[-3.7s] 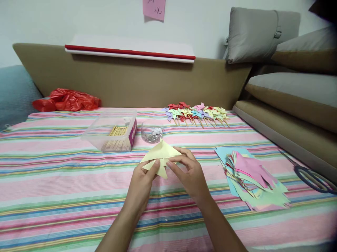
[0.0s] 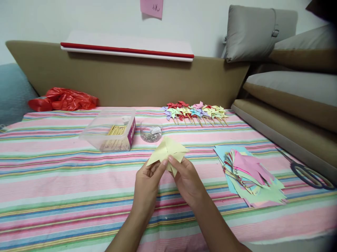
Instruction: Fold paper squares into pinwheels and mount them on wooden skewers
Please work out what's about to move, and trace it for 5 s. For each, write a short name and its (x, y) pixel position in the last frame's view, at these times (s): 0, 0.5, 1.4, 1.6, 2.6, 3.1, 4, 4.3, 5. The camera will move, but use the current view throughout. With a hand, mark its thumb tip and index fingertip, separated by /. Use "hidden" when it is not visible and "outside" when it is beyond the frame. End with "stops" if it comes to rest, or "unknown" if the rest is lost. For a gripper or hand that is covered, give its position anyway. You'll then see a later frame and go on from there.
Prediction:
yellow cut paper square: (167, 152) (164, 155) (166, 155) (165, 155) (166, 156) (165, 157) (171, 157) (169, 159) (164, 159)
left hand: (168, 160)/(165, 149) (163, 158)/(160, 150) (167, 159)/(159, 148) (165, 159)/(156, 148) (164, 159)/(156, 146) (161, 159)/(153, 146) (164, 158)/(161, 150) (166, 160)/(162, 153) (160, 157)/(153, 148)
right hand: (169, 156)/(165, 151) (170, 155)/(164, 153) (175, 153)/(173, 151) (173, 155)/(174, 154) (176, 153)/(175, 153) (174, 154)/(173, 156) (177, 151)/(175, 153) (174, 153)/(173, 154) (172, 157)/(172, 159)

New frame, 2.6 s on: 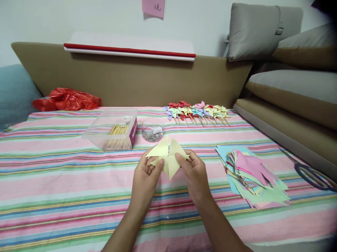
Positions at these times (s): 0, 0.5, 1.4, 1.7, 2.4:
left hand: (166, 158)/(158, 145) (163, 158)/(155, 146) (165, 158)/(163, 150) (167, 159)/(163, 152) (162, 157)/(155, 148)

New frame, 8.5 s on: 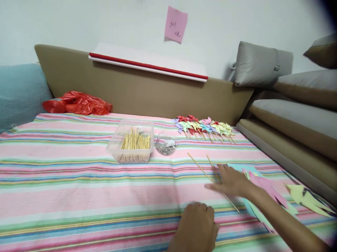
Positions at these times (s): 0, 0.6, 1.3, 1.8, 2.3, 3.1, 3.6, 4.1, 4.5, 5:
light pink cut paper square: (266, 187) (266, 187) (266, 187) (266, 187) (266, 187) (261, 182) (270, 181) (223, 155) (194, 174) (188, 166)
pair of wooden skewers: (210, 175) (212, 173) (168, 133) hidden hidden hidden hidden hidden hidden hidden
right hand: (210, 185)/(216, 174) (217, 168)/(218, 171) (169, 141)/(164, 143) (162, 133)/(158, 133) (268, 180)/(267, 172) (260, 188)/(258, 175) (277, 181)/(266, 175) (236, 153)/(226, 151) (203, 164)/(196, 169) (196, 184)/(191, 177)

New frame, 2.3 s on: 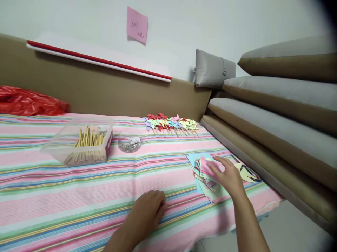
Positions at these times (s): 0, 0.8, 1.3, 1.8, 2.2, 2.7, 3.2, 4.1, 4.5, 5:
light pink cut paper square: (212, 167) (207, 167) (212, 165) (165, 146) (142, 168) (137, 161) (140, 161) (141, 161) stops
left hand: (164, 203)/(163, 210) (167, 201)/(164, 209) (167, 201)/(164, 208) (139, 166)/(151, 165) (142, 164)/(145, 160) (138, 163)/(137, 158) (137, 164)/(141, 163) (143, 167)/(145, 172) (146, 167)/(144, 172) (144, 167)/(142, 174)
right hand: (209, 164)/(210, 158) (206, 173)/(206, 163) (216, 165)/(211, 161) (175, 143)/(171, 143) (150, 157)/(146, 163) (145, 177)/(140, 171) (146, 169)/(144, 170) (146, 169)/(147, 170) (146, 170)/(147, 172) (147, 168)/(150, 167)

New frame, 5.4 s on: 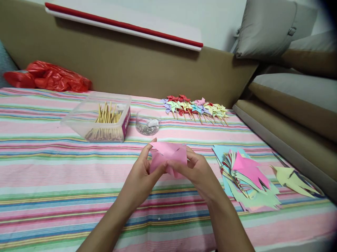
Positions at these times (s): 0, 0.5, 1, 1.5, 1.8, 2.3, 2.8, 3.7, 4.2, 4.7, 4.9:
light pink cut paper square: (168, 157) (184, 143) (169, 147) (162, 149) (156, 147) (156, 148) (161, 149) (161, 149) (162, 149) (158, 146) (159, 147)
left hand: (171, 162)/(162, 142) (174, 162)/(166, 147) (168, 155)/(163, 155) (162, 152)/(157, 159) (154, 148)/(150, 156) (155, 149)/(150, 159) (162, 153)/(159, 166) (162, 152)/(163, 160) (164, 154)/(163, 156) (161, 153)/(151, 164) (162, 153)/(151, 166)
right hand: (172, 160)/(168, 156) (184, 143)/(182, 145) (171, 149)/(168, 148) (179, 146)/(172, 144) (175, 161)/(166, 159) (164, 162)/(160, 163) (169, 155)/(168, 158) (168, 155)/(168, 157) (168, 155)/(169, 156) (166, 154)/(168, 158) (176, 149)/(181, 141)

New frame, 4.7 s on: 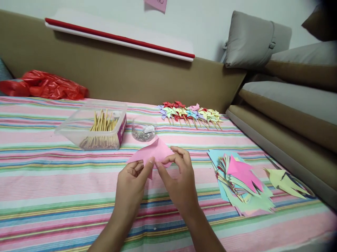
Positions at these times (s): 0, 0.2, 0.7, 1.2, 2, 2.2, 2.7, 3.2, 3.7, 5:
light pink cut paper square: (153, 153) (154, 154) (162, 161) (163, 167) (162, 156) (160, 155) (148, 153) (155, 156) (157, 157) (153, 154)
left hand: (156, 161)/(147, 172) (157, 161)/(146, 174) (162, 166)/(149, 178) (163, 170)/(156, 179) (161, 162)/(161, 166) (156, 160)/(155, 166) (146, 154)/(145, 159) (156, 160)/(151, 172) (158, 162)/(155, 171) (153, 158)/(147, 172)
right hand: (161, 162)/(163, 165) (171, 156)/(176, 148) (166, 167)/(162, 169) (165, 170)/(159, 169) (163, 159)/(159, 158) (160, 160)/(158, 157) (164, 168)/(155, 165) (164, 163)/(161, 164) (165, 162)/(163, 163) (166, 161)/(166, 161)

